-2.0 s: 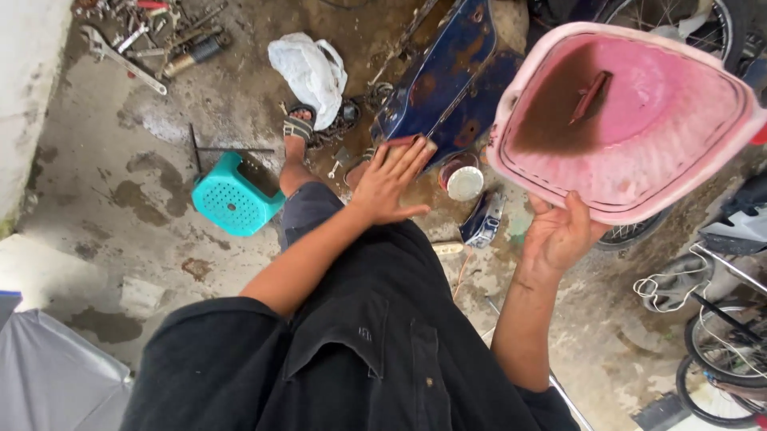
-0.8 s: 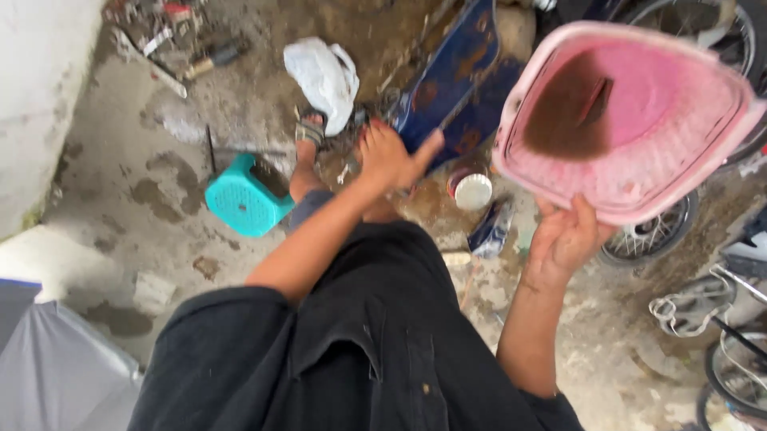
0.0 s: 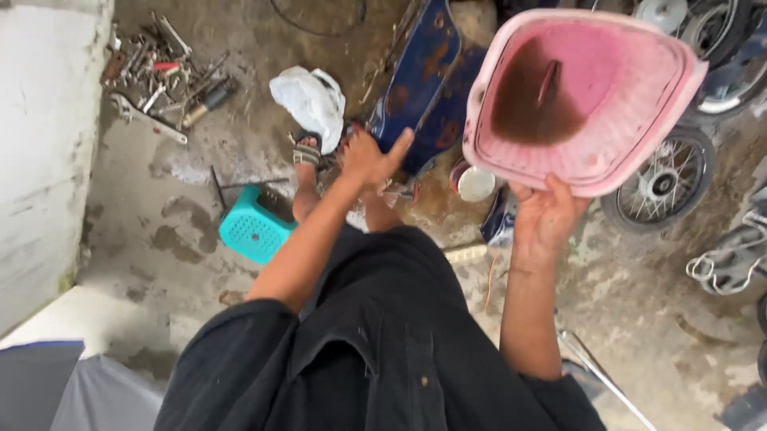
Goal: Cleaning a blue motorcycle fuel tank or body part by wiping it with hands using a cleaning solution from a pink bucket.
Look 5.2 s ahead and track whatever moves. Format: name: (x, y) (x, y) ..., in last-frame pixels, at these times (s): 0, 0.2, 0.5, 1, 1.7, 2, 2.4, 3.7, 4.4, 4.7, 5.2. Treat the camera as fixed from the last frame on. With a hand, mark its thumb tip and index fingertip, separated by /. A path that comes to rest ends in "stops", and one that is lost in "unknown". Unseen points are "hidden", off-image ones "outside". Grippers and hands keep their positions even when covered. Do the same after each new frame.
pink plastic bucket: (580, 101) (576, 99) (564, 103) (570, 83) (562, 145) (548, 194) (528, 259) (589, 273) (578, 250) (570, 233) (544, 217)
reddish sanding pad: (354, 132) (353, 130) (352, 138) (375, 100) (382, 129) (373, 145) (335, 148) (409, 119) (392, 146) (398, 134) (396, 141)
left hand: (416, 134)/(360, 132) (411, 134)/(356, 129) (420, 149)/(362, 136) (449, 152)/(399, 88) (417, 203)/(412, 135) (377, 180)/(397, 161) (316, 166)/(342, 145) (394, 131)/(409, 136) (395, 157)/(390, 133) (400, 143)/(398, 117) (400, 148)/(391, 120)
right hand: (553, 166)/(595, 145) (548, 171)/(586, 150) (539, 177)/(576, 151) (538, 168)/(580, 152) (531, 207)/(557, 189) (500, 252)/(525, 246) (477, 304)/(506, 296) (537, 321)/(576, 317) (533, 301)/(575, 292) (528, 287)/(570, 288) (511, 271)/(547, 263)

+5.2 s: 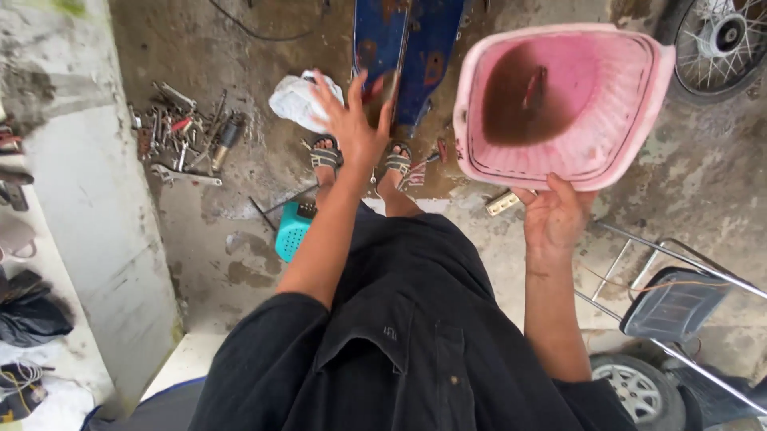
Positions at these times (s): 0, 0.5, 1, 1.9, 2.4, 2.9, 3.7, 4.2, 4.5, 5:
pink plastic bucket: (561, 105) (547, 59) (517, 53) (514, 40) (522, 37) (536, 34) (531, 22) (524, 20) (540, 15) (566, 30)
reddish sanding pad: (379, 93) (381, 79) (382, 85) (377, 104) (377, 57) (378, 81) (379, 66) (382, 89) (385, 70) (380, 104)
left hand: (386, 100)/(365, 74) (391, 88)/(368, 62) (392, 92)/(368, 65) (382, 110)/(358, 88) (391, 61)/(356, 36) (389, 85)/(373, 65) (393, 69)/(376, 56) (387, 97)/(371, 83) (389, 76)/(375, 62) (385, 110)/(371, 99)
right hand: (544, 178)/(583, 154) (531, 147)/(594, 120) (511, 136)/(575, 112) (496, 126)/(578, 96) (512, 122)/(586, 94) (522, 117)/(583, 92) (510, 115)/(590, 84) (507, 116)/(584, 86) (518, 112)/(572, 81) (532, 125)/(601, 99)

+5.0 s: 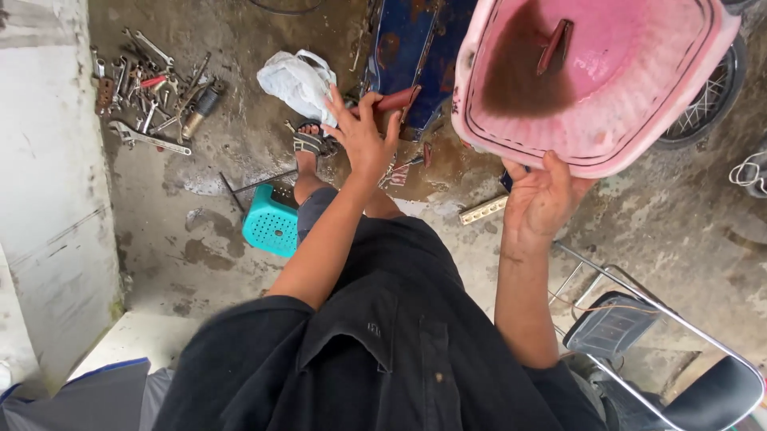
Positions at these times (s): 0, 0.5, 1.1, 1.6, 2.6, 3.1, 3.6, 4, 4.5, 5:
pink plastic bucket: (590, 72) (598, 77) (561, 58) (387, 14) (388, 89) (222, 46) (149, 106) (196, 125) (247, 85) (274, 78)
reddish sanding pad: (391, 105) (400, 82) (370, 137) (254, 92) (329, 55) (449, 153) (419, 115) (431, 89) (450, 82) (429, 113)
left hand: (395, 112)/(382, 99) (404, 90)/(387, 76) (372, 144)/(358, 135) (267, 111)/(285, 113) (332, 91)/(331, 79) (178, 99)/(152, 50) (139, 177)/(82, 140) (182, 191)/(134, 162) (195, 134)/(168, 81) (208, 104)/(196, 34)
right hand: (543, 155)/(608, 142) (555, 159)/(613, 149) (542, 135)/(570, 115) (415, 95)/(459, 78) (304, 67)/(332, 45) (459, 145)/(466, 139) (424, 110)/(422, 106) (405, 107)/(418, 108) (420, 118)/(424, 83) (370, 139)/(407, 110)

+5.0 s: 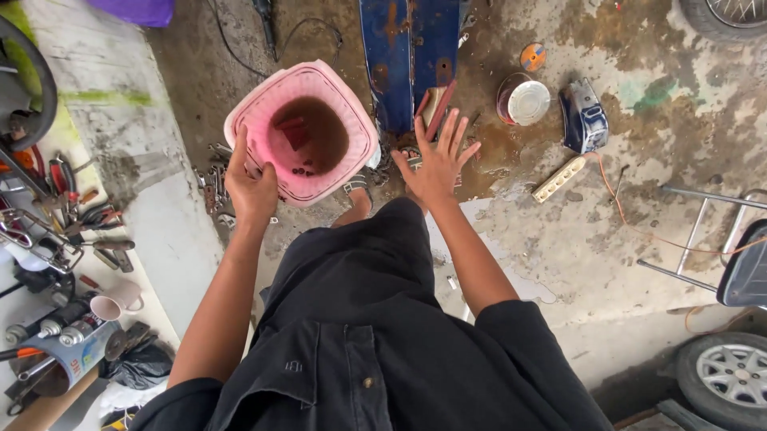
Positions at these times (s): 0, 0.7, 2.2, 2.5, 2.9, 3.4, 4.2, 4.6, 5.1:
pink plastic bucket: (302, 133) (322, 89) (355, 63) (360, 65) (362, 68) (358, 69) (350, 70) stops
reddish sanding pad: (436, 108) (435, 106) (431, 106) (428, 97) (430, 98) (427, 89) (431, 112) (431, 93) (429, 85)
left hand: (264, 170)/(242, 125) (276, 122)/(263, 70) (317, 76)/(336, 10) (322, 78)/(341, 16) (325, 95)/(346, 33) (319, 90)/(337, 34) (308, 79)/(311, 25) (308, 82)/(314, 30) (311, 77)/(317, 22)
right hand: (394, 150)/(417, 113) (397, 148)/(420, 114) (374, 170)/(416, 119) (372, 162)/(415, 115) (374, 165)/(416, 111) (373, 159)/(420, 106) (382, 175)/(417, 121) (381, 161)/(417, 108) (377, 157)/(416, 98)

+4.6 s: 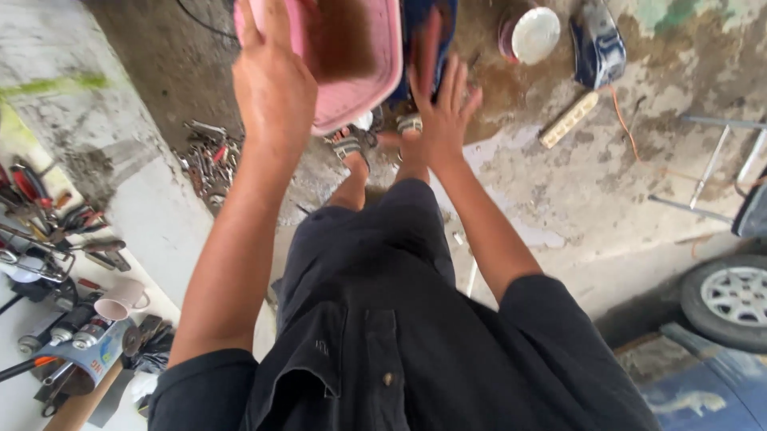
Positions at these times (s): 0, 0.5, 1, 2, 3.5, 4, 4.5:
pink plastic bucket: (324, 43) (326, 38) (327, 38) (318, 36) (308, 35) stops
reddish sanding pad: (427, 48) (424, 41) (428, 55) (417, 30) outside outside outside
left hand: (272, 59)/outside (276, 51)/outside (278, 55)/outside (257, 54)/outside (260, 70)/outside (255, 64)/outside (253, 64)/outside
right hand: (375, 138)/(411, 69) (369, 137)/(409, 60) (371, 143)/(413, 70) (370, 127)/(409, 41) (380, 45)/outside (398, 18)/outside (401, 26)/outside

